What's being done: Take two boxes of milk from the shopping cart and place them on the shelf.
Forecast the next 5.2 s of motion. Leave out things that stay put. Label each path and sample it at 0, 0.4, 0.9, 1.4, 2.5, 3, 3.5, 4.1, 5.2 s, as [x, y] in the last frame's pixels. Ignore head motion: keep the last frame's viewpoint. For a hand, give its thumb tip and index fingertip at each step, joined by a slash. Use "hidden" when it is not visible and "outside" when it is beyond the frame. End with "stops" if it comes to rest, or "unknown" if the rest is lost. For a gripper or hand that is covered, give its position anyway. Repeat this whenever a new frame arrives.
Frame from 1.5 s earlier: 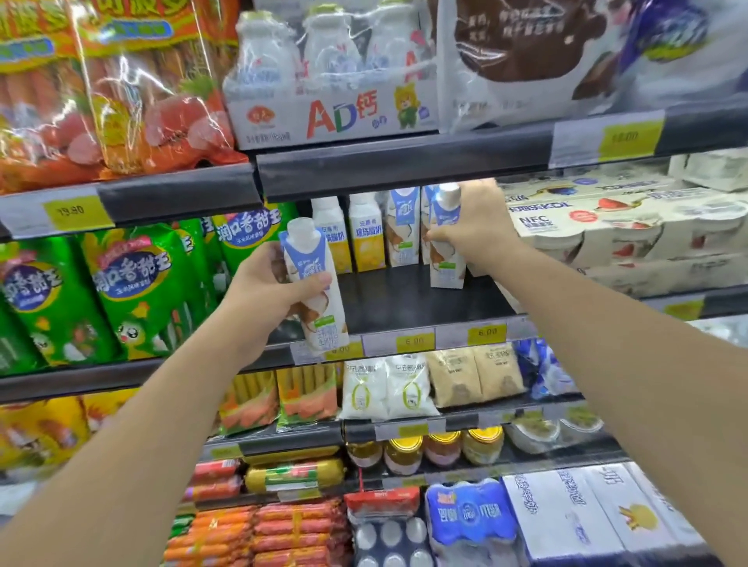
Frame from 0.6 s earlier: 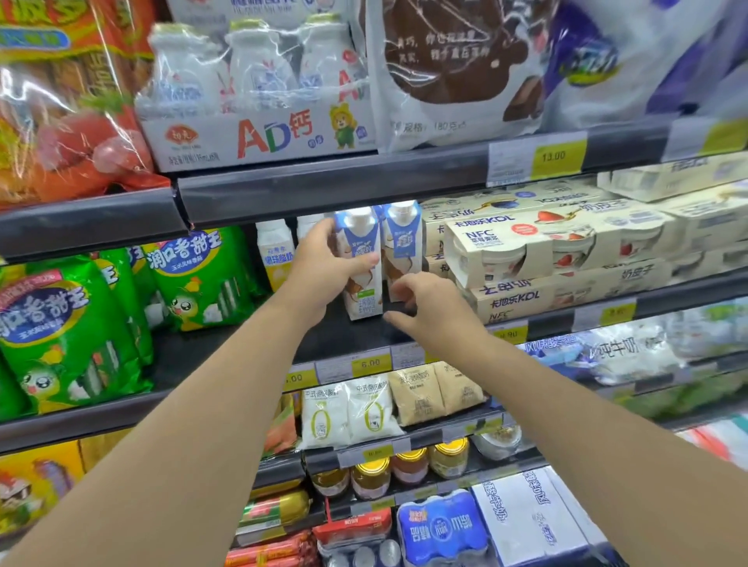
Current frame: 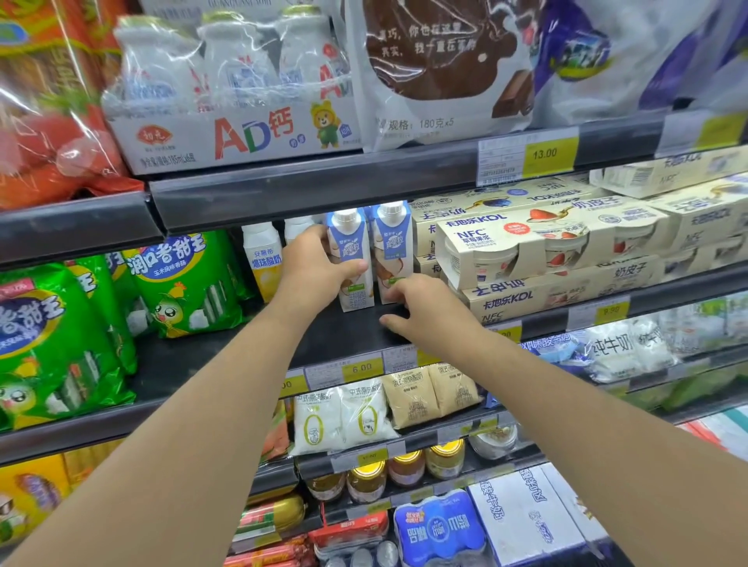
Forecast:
left hand: [367, 257]/[347, 238] [365, 259]/[342, 237] [364, 276]/[335, 253] [243, 364]/[220, 336] unknown
right hand: [380, 316]/[386, 298] [387, 310]/[394, 296] [380, 312]/[389, 300] [322, 335]/[336, 313] unknown

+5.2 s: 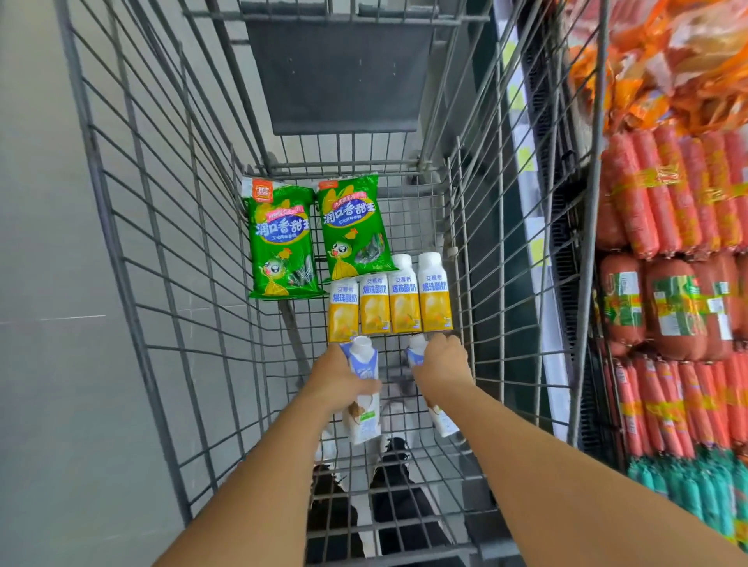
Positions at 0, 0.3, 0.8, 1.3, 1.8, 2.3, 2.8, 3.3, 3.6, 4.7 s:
blue and white milk carton: [361, 389] [355, 396] [345, 385] [302, 266] hidden hidden hidden hidden hidden hidden
blue and white milk carton: [434, 388] [426, 391] [425, 385] [502, 309] hidden hidden hidden hidden hidden hidden
left hand: [380, 387]/[365, 368] [373, 393]/[351, 363] [367, 378]/[348, 355] [353, 288]/[309, 188] unknown
right hand: [415, 364]/[435, 340] [400, 375]/[423, 345] [397, 379]/[416, 346] [456, 285]/[530, 187] unknown

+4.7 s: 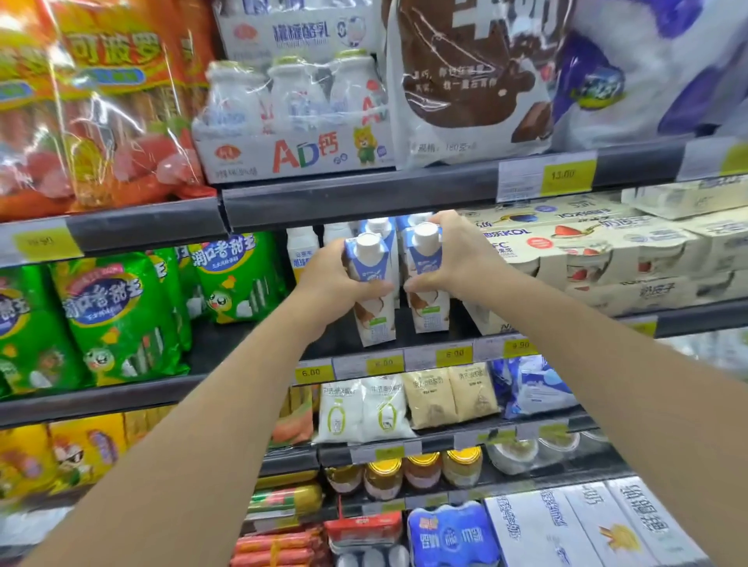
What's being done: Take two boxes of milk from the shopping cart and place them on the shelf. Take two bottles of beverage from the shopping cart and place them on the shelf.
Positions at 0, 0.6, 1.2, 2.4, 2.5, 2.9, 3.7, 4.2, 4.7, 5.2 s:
blue and white milk carton: [372, 290] [371, 284] [377, 283] [385, 282] stops
left hand: [395, 287]/[373, 257] [393, 282]/[373, 250] [390, 302]/[371, 274] [395, 299]/[379, 276] [396, 300]/[379, 276] [366, 327]/[332, 301] outside unknown
right hand: [403, 283]/[427, 223] [409, 271]/[436, 236] [409, 300]/[439, 264] [413, 310]/[438, 290] [413, 310]/[438, 290] [410, 318]/[440, 296] outside outside outside outside

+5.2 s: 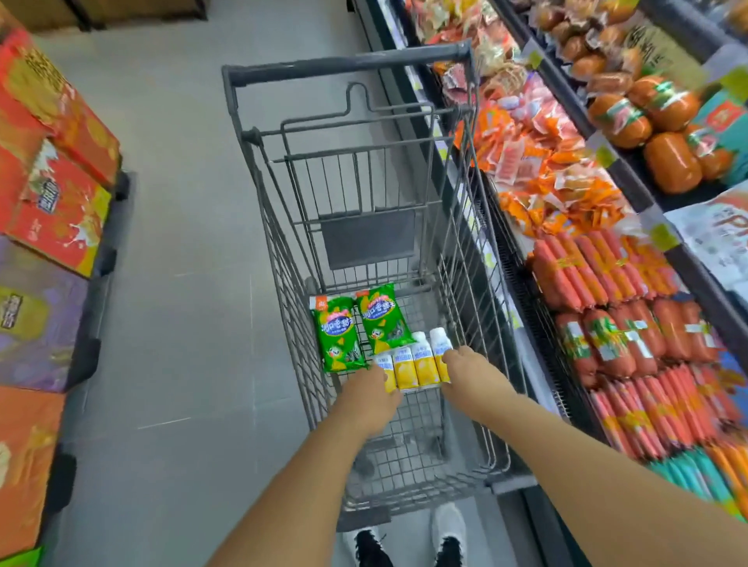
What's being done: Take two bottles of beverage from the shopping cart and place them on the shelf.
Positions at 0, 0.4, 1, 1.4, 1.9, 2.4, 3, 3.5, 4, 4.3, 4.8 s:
yellow and white yogurt drink bottle: [386, 371] [386, 371] [386, 370] [387, 390] [394, 361] [627, 341] hidden hidden hidden hidden hidden
yellow and white yogurt drink bottle: [443, 353] [443, 353] [448, 365] [447, 365] [440, 367] [734, 406] hidden hidden hidden hidden hidden
left hand: [400, 390]/[385, 385] [397, 379]/[377, 370] [391, 376]/[373, 364] [401, 396]/[375, 390] [414, 379]/[390, 357] [616, 401]/[636, 330] unknown
right hand: [447, 382]/[452, 370] [439, 367]/[434, 342] [439, 377]/[439, 332] [444, 370]/[437, 336] [432, 371]/[431, 327] [722, 423]/outside unknown

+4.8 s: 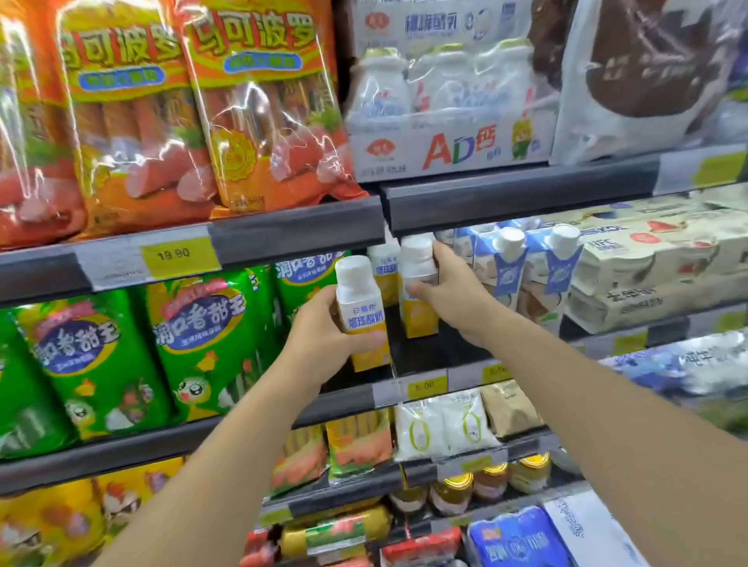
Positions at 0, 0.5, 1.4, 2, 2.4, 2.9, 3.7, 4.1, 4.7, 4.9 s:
yellow and white yogurt drink bottle: [362, 313] [365, 322] [352, 313] [363, 311] [387, 291] [391, 283] [392, 282] [387, 283] [387, 283] hidden
left hand: [383, 343]/[365, 300] [393, 347]/[369, 306] [373, 343]/[354, 301] [387, 338]/[365, 297] [410, 310]/[380, 278] [413, 316]/[378, 297] [411, 311]/[378, 293] [382, 339]/[353, 315] outside outside
right hand: [405, 285]/[408, 256] [409, 305]/[429, 287] [377, 341]/[406, 294] [395, 333]/[416, 294] [414, 359]/[433, 311] [417, 355]/[421, 324] [415, 355]/[416, 323] [401, 356]/[401, 332] outside/[134, 547] outside

